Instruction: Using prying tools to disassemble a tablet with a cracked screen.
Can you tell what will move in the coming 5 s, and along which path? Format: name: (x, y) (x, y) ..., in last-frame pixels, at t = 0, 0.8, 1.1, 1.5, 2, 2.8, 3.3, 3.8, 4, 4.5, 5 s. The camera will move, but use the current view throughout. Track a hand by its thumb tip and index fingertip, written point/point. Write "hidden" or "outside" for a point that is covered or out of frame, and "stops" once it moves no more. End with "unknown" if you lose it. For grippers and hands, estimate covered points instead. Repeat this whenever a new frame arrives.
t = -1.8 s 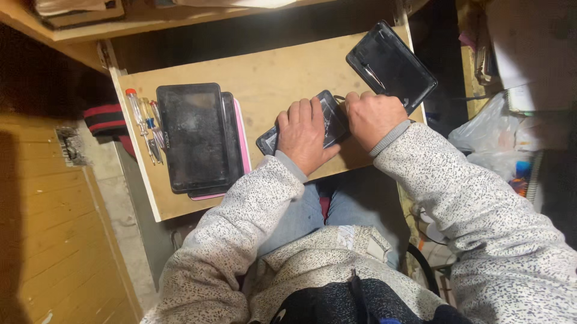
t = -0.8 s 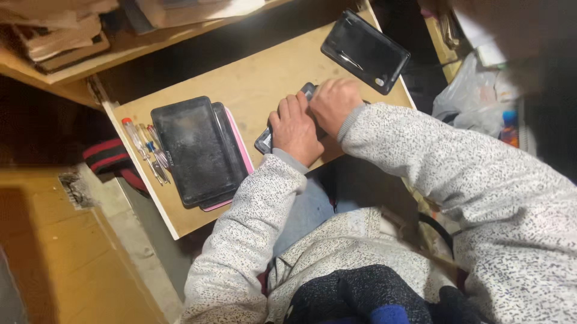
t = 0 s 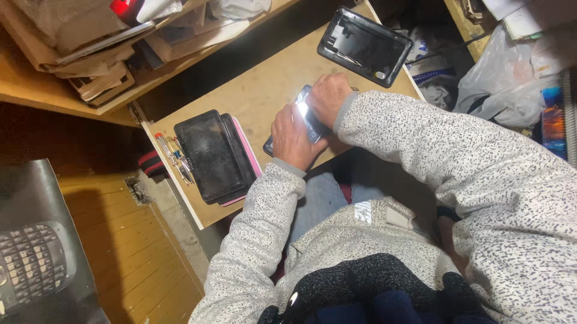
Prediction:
metal prying spudger: hidden hidden (335, 73) (352, 85) (398, 138) (351, 77) (356, 86) (348, 80) (324, 82) (291, 76) (290, 75)
left hand: (328, 141)/(295, 105) (332, 140)/(301, 106) (331, 146)/(300, 105) (338, 130)/(312, 92) (344, 123)/(346, 128) (341, 145)/(295, 97) (336, 139)/(297, 95) (311, 162)/(274, 118) (310, 164)/(274, 116) (306, 168)/(268, 123) (306, 167)/(271, 124)
right hand: (322, 97)/(327, 96) (326, 86)/(336, 92) (338, 72)/(348, 76) (344, 87)/(336, 70) (362, 120)/(354, 125) (328, 81)/(327, 83) (333, 83)/(330, 84) (319, 84)/(317, 84) (300, 89)/(300, 89) (276, 92)/(279, 97) (276, 94)/(282, 101)

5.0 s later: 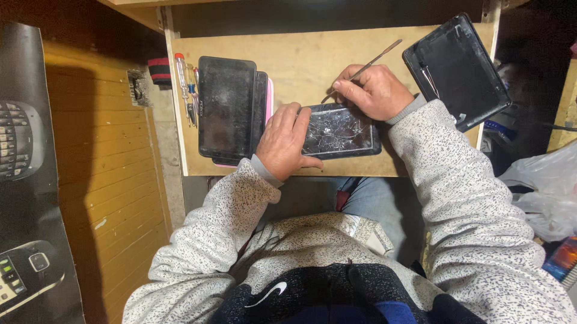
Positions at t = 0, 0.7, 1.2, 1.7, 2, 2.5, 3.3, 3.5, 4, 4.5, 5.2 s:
tablet with cracked screen: (329, 131) (330, 130) (330, 131) (330, 131) (330, 131) (330, 131) (333, 132) (335, 133) (336, 133) (335, 127) (340, 111)
metal prying spudger: (362, 70) (362, 64) (361, 65) (359, 65) (362, 64) (361, 69) (378, 58) (385, 61) (411, 71) (430, 92) (440, 76)
left hand: (320, 170)/(309, 109) (323, 170)/(308, 110) (323, 170)/(309, 110) (324, 171)/(309, 110) (322, 169)/(309, 110) (321, 167)/(311, 109) (319, 165)/(318, 106) (317, 165)/(319, 106) (317, 164)/(319, 107) (320, 159)/(314, 104) (363, 147)/(356, 74)
right hand: (334, 83)/(336, 93) (336, 78)/(337, 93) (335, 79)/(340, 99) (334, 80)/(339, 96) (336, 80)/(340, 97) (334, 84)/(337, 93) (353, 82)/(370, 106) (359, 84)/(369, 103) (378, 88)/(388, 108) (402, 105)/(398, 116) (413, 72)/(403, 79)

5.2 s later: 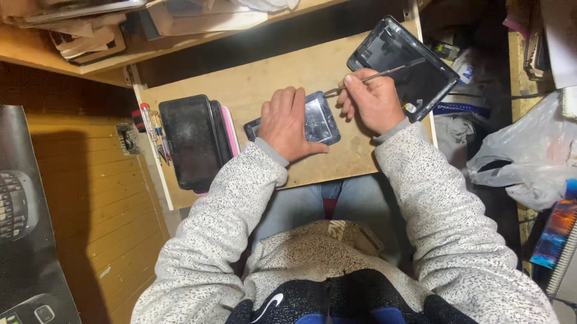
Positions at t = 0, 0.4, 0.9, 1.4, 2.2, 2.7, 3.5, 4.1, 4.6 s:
tablet with cracked screen: (294, 125) (292, 131) (289, 134) (289, 134) (292, 136) (291, 138) (294, 140) stops
metal prying spudger: (372, 77) (332, 72) (297, 66) (299, 64) (309, 66) (320, 67) (343, 75) (353, 79) (356, 86)
left hand: (325, 154)/(302, 90) (299, 167)/(265, 113) (292, 171)/(266, 112) (292, 171)/(266, 112) (290, 169)/(270, 112) (288, 172)/(270, 112) (285, 175)/(273, 113) (285, 174)/(274, 113) (327, 129)/(316, 112)
right hand: (348, 78)/(343, 86) (308, 84)/(311, 96) (279, 85)/(285, 99) (280, 83)/(284, 96) (293, 90)/(301, 104) (302, 92)/(309, 105) (318, 97)/(330, 112) (326, 98)/(333, 113) (331, 108)/(337, 120)

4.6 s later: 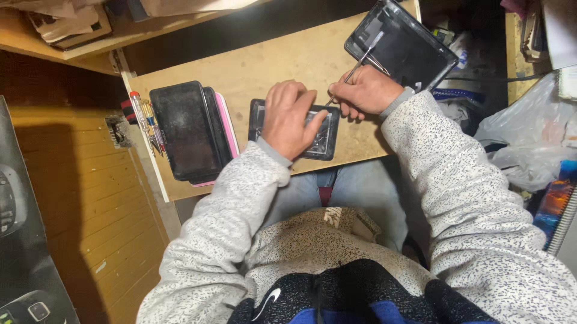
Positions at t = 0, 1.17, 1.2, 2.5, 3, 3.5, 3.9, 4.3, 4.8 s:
metal prying spudger: (355, 68) (379, 108) (378, 108) (382, 137) (381, 141) (379, 140) (378, 138) (365, 158) (390, 124)
left hand: (326, 113)/(315, 96) (321, 180)/(319, 111) (321, 179)/(320, 111) (324, 176)/(319, 112) (325, 173)/(318, 112) (326, 175)/(315, 110) (322, 170)/(317, 109) (322, 167)/(317, 107) (326, 168)/(325, 105)
right hand: (330, 92)/(336, 104) (341, 127)/(349, 119) (341, 128)/(349, 120) (343, 138)/(359, 136) (339, 145)/(359, 135) (327, 174)/(361, 138) (328, 172)/(362, 136) (322, 177)/(345, 165) (336, 158)/(374, 123)

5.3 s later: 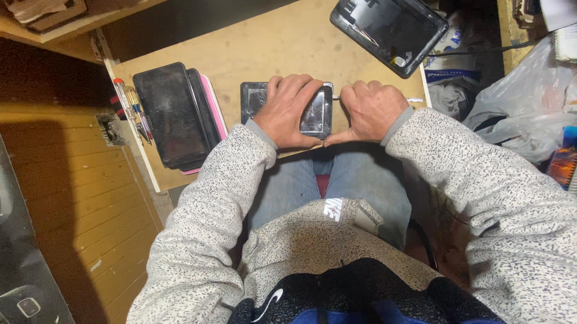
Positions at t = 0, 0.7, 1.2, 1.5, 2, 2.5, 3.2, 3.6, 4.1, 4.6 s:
metal prying spudger: (377, 99) (374, 102) (378, 112) (379, 114) (380, 120) (383, 118) (383, 119) (380, 120) (376, 123) (371, 122)
left hand: (318, 146)/(324, 85) (324, 145)/(318, 80) (326, 143)/(319, 78) (329, 140)/(318, 75) (330, 136)/(317, 73) (332, 132)/(316, 70) (340, 133)/(316, 70) (339, 130)/(320, 75) (337, 134)/(317, 71) (338, 129)/(315, 73)
right hand: (324, 146)/(356, 102) (323, 143)/(353, 106) (326, 140)/(354, 111) (328, 138)/(356, 118) (333, 131)/(359, 123) (336, 128)/(365, 121) (335, 130)/(364, 124) (342, 127)/(362, 123) (337, 123)/(355, 122) (333, 121)/(353, 122)

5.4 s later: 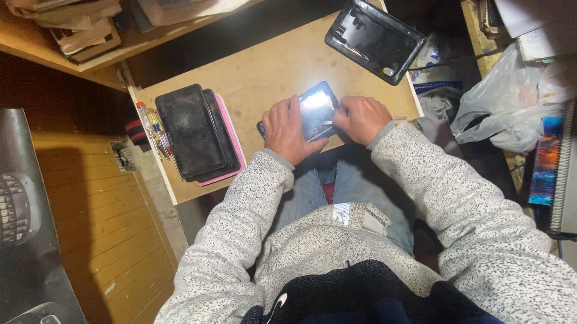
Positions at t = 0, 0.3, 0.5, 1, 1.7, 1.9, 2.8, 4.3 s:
metal prying spudger: (364, 121) (360, 121) (359, 121) (354, 120) (349, 101) (356, 91) (346, 128) hidden
left hand: (325, 143)/(298, 97) (327, 143)/(297, 96) (327, 144)/(298, 96) (328, 143)/(297, 96) (326, 140)/(295, 96) (326, 142)/(295, 96) (319, 142)/(291, 96) (304, 125)/(299, 115)
right hand: (333, 113)/(344, 119) (329, 114)/(341, 121) (328, 116)/(340, 123) (320, 118)/(334, 121) (326, 96)/(327, 88) (322, 95)/(331, 86) (308, 132)/(320, 131) (325, 125)/(320, 132)

